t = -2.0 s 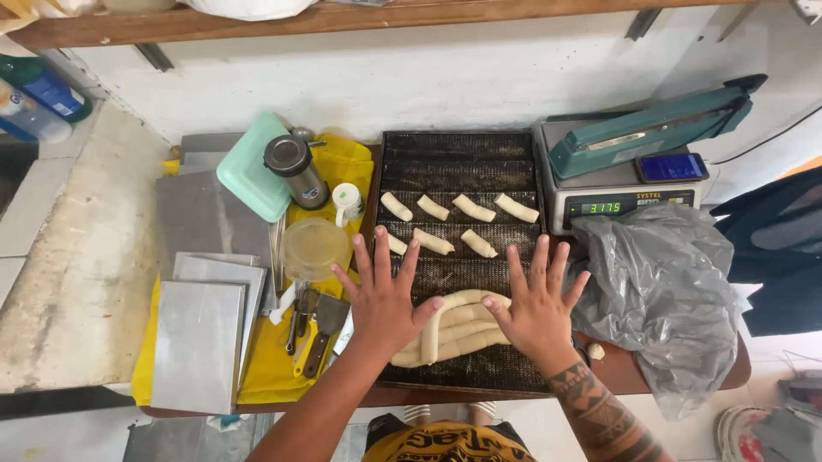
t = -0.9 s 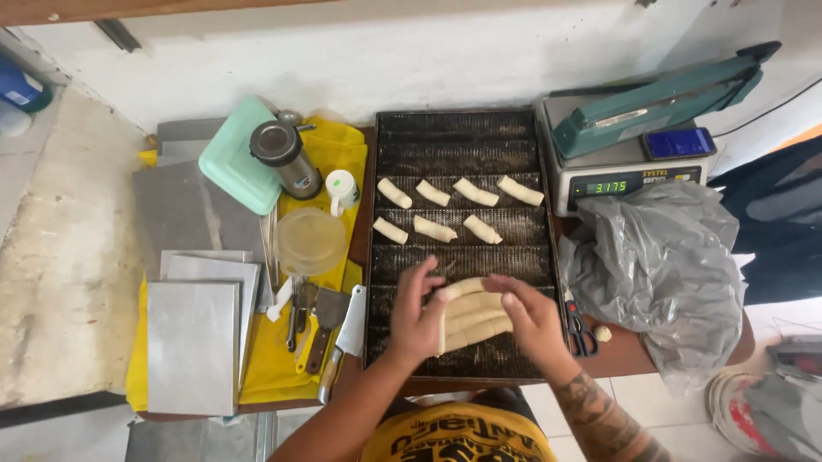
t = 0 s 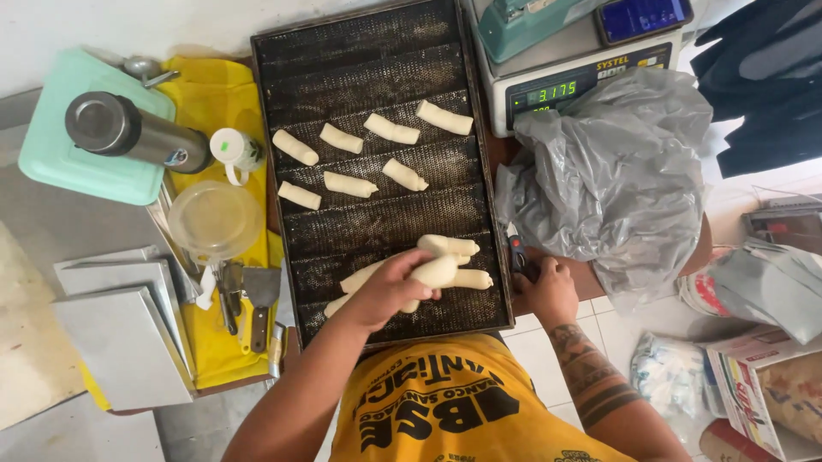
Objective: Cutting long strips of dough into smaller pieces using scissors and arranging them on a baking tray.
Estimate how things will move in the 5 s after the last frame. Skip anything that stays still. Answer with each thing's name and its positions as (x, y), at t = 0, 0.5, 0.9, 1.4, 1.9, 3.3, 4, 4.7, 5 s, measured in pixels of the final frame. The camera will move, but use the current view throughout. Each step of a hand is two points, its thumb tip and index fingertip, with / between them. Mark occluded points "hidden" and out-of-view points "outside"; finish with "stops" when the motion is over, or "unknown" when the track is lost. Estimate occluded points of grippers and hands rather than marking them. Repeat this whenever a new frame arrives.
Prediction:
black and red scissors: (519, 254) (564, 286) (415, 317) (360, 297) (393, 291) (443, 273) (430, 319) (393, 311) (385, 300)
long dough strip: (439, 263) (393, 248) (382, 250) (381, 247) (392, 243) (430, 237) hidden hidden hidden
left hand: (431, 296)/(447, 265) (332, 299)/(332, 269) (326, 285)/(327, 267) (331, 281)/(326, 262) (318, 268)/(306, 240) (418, 244)/(420, 230) (375, 301)/(360, 279) (360, 266)/(356, 256) (356, 279)/(356, 269)
right hand: (516, 279)/(545, 271) (559, 318)/(570, 289) (434, 329)/(414, 335) (374, 307)/(352, 322) (385, 318)/(385, 316) (460, 278)/(421, 286) (414, 349)/(417, 344) (398, 317)/(393, 336) (381, 311)/(384, 322)

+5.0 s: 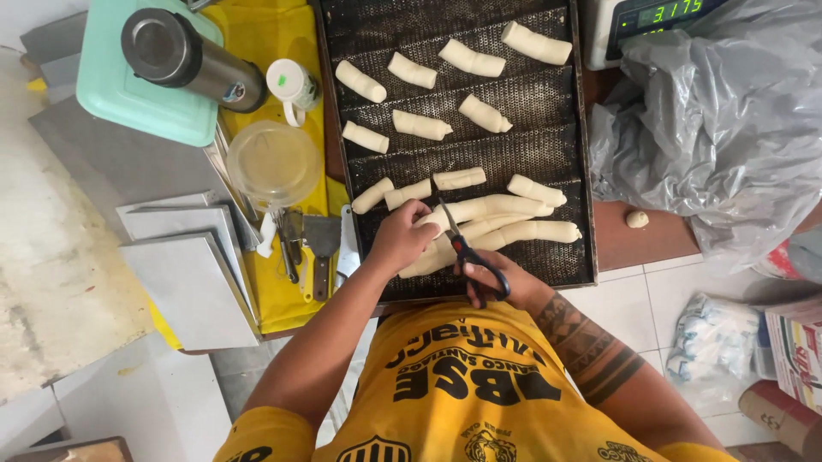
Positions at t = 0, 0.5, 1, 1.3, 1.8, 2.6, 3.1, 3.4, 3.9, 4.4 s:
black and red scissors: (464, 252) (519, 266) (511, 253) (509, 236) (514, 278) (466, 283) (497, 255) (535, 273) (536, 290) (548, 289)
long dough strip: (483, 207) (493, 210) (510, 210) (507, 199) hidden hidden hidden hidden hidden hidden
long dough strip: (473, 230) (473, 230) (473, 230) (473, 230) (462, 233) (465, 231) (474, 223) (479, 225) (494, 226) (497, 226)
left hand: (437, 229)/(432, 218) (478, 230)/(461, 200) (493, 218)/(485, 202) (495, 211)/(488, 195) (428, 267)/(415, 238) (432, 247)/(431, 242) (399, 250)/(389, 230) (461, 245)/(449, 215) (476, 260)/(467, 238) (475, 265)/(469, 231)
right hand: (465, 264)/(463, 275) (526, 287)/(508, 288) (520, 263)/(506, 275) (510, 245)/(499, 259) (511, 305)/(507, 303) (483, 284)/(463, 308) (496, 277)/(482, 272) (538, 298)/(515, 285) (541, 315)/(518, 310) (556, 314)/(538, 315)

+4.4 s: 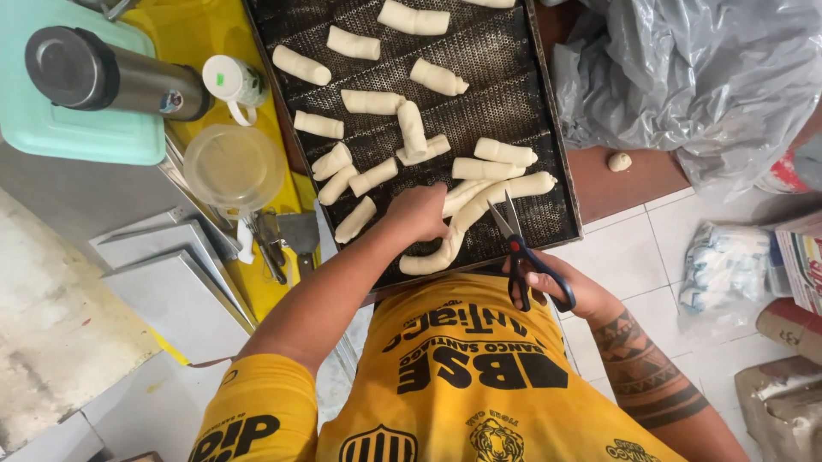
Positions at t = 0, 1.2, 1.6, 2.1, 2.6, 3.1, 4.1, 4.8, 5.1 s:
black and red scissors: (519, 253) (468, 238) (501, 242) (474, 283) (479, 266) (488, 258) (551, 251) (520, 235) (524, 210)
long dough strip: (462, 194) (445, 209) hidden hidden hidden hidden hidden hidden hidden
long dough strip: (471, 213) (471, 213) (471, 213) (453, 217) (456, 211) (467, 213) (499, 183) (509, 188) hidden
short dough piece: (506, 153) (506, 153) (506, 153) (506, 153) (506, 153) (506, 153) (464, 142) (449, 134) (449, 134)
short dough piece: (488, 169) (488, 169) (488, 169) (488, 169) (488, 169) (488, 169) (456, 176) hidden hidden
longer dough piece: hidden hidden (471, 194) (471, 194) (471, 194) (471, 194) (451, 156) (434, 150) (434, 150)
left hand: (447, 237)/(437, 203) (439, 237)/(433, 211) (408, 227)/(403, 210) (433, 272)/(419, 253) (411, 259)/(397, 234) (445, 248)/(438, 236) (462, 146)/(457, 129) (480, 212)/(482, 191) (475, 213)/(479, 195)
right hand: (528, 278)/(513, 280) (470, 244)/(468, 262) (493, 280)/(491, 264) (466, 304)/(473, 304) (477, 296)/(482, 299) (480, 269)/(492, 280) (540, 277)/(534, 274) (518, 242)/(524, 263) (515, 234)/(523, 242)

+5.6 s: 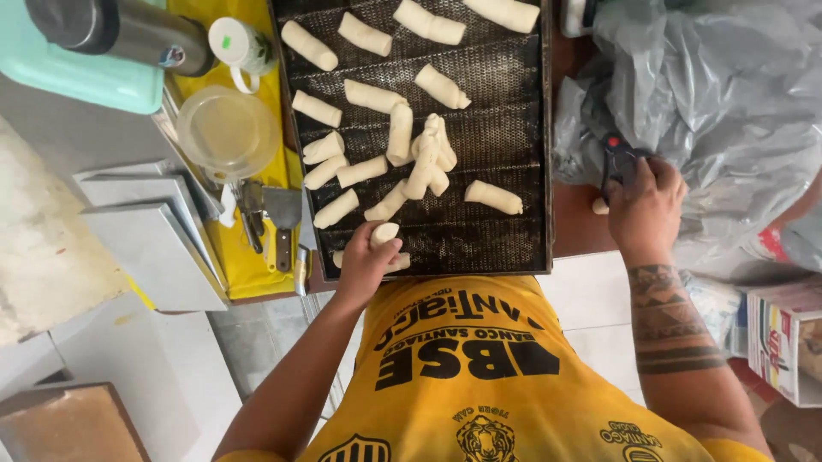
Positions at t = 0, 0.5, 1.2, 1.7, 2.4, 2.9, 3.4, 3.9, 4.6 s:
black and red scissors: (618, 157) (599, 165) stops
short dough piece: (393, 262) (393, 262) (393, 262) (421, 264) (434, 249) (446, 253) stops
short dough piece: (383, 235) (349, 259) (336, 260) (316, 260) (346, 258) (393, 277) (393, 252) (387, 250) (392, 254)
short dough piece: (493, 196) (480, 199) (488, 248) (503, 251) stops
left hand: (397, 241)/(393, 229) (363, 261)/(353, 253) (342, 269)/(343, 254) (324, 268)/(321, 255) (352, 270)/(351, 253) (374, 279)/(385, 257) (364, 248)/(369, 232) (350, 269)/(351, 266) (334, 218)/(322, 198)
right hand: (617, 188)/(635, 164) (495, 210)/(495, 187) (488, 259)/(494, 245) (417, 287)/(428, 269) (439, 260)/(435, 246) (406, 275)/(391, 263) (400, 270)/(400, 252) (396, 261)/(396, 247) (396, 218)/(369, 197)

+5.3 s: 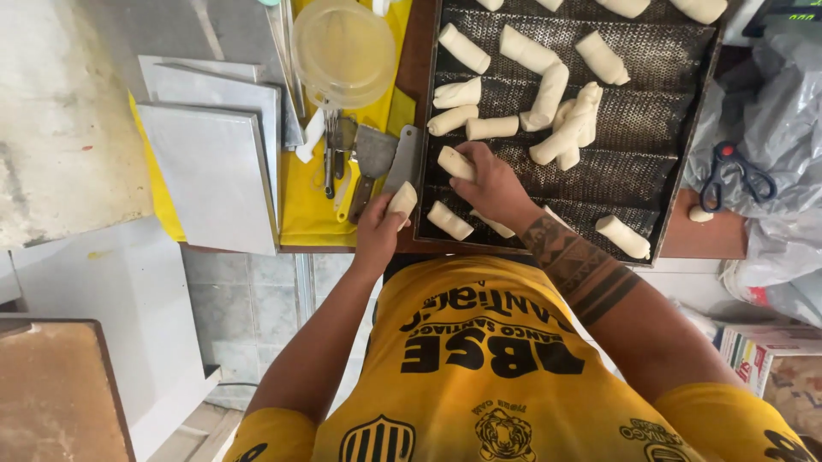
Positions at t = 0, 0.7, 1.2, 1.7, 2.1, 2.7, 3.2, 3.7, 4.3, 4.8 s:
short dough piece: (586, 119) (586, 119) (586, 119) (586, 119) (586, 119) (586, 119) (586, 119) (586, 119) (593, 121) (657, 151)
short dough piece: hidden hidden hidden hidden hidden hidden (596, 120) (597, 125) (600, 122) (566, 158)
short dough piece: (402, 203) (431, 168) (470, 185) (527, 169) (535, 168) stops
longer dough piece: (569, 128) (569, 128) (569, 128) (569, 128) (573, 121) (699, 103) (746, 2) outside outside outside
left hand: (404, 212)/(405, 196) (444, 181)/(440, 153) (479, 197)/(478, 169) (508, 167)/(512, 154) (515, 169)/(523, 145) (633, 137)/(618, 89) (605, 149)/(603, 112) (497, 235)/(478, 214) (601, 150)/(572, 134) (552, 172)/(542, 160)
right hand: (454, 183)/(459, 147) (474, 183)/(484, 170) (467, 216)/(472, 177) (539, 190)/(546, 171) (572, 146)/(569, 127) (731, 90)/(708, 90) (725, 25)/outside outside (632, 98)/(640, 112) (676, 137)/(692, 138)

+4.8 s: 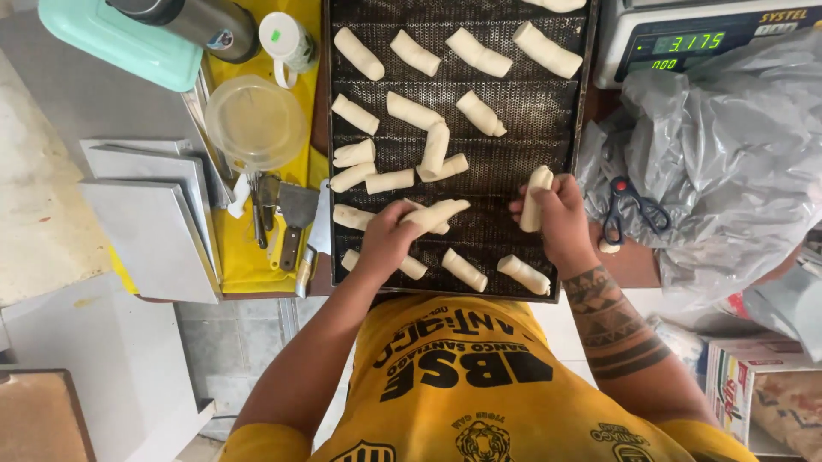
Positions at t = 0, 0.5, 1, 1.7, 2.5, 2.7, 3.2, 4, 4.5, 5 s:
short dough piece: (389, 181) (389, 181) (389, 181) (389, 181) (389, 181) (389, 181) (389, 181) (389, 181) (381, 184) (464, 168)
short dough piece: (444, 168) (444, 168) (444, 168) (444, 168) (445, 167) (453, 167) (489, 180) (528, 110) stops
short dough piece: (536, 198) (480, 215) (478, 221) (478, 221) (478, 221) (478, 221) (478, 221) (478, 221) hidden hidden
short dough piece: (434, 149) (434, 149) (434, 149) (434, 147) (531, 166) (534, 171) stops
short dough piece: (434, 214) (384, 248) (473, 251) (526, 227) stops
left hand: (424, 228)/(425, 213) (372, 257)/(380, 247) (437, 257)/(444, 248) (417, 187)/(417, 172) (439, 180)/(439, 158) (451, 178)/(447, 160) (458, 177)/(467, 160) (372, 201)/(382, 191) (338, 209)/(344, 198) (318, 207)/(325, 196)
right hand: (535, 189)/(550, 189) (477, 234)/(490, 216) (468, 269)/(482, 240) (427, 160)/(458, 156) (536, 174)/(543, 161) (534, 171)/(547, 154) (477, 182)/(487, 168) (527, 133)/(543, 111) (393, 194)/(389, 175) (464, 190)/(480, 169)

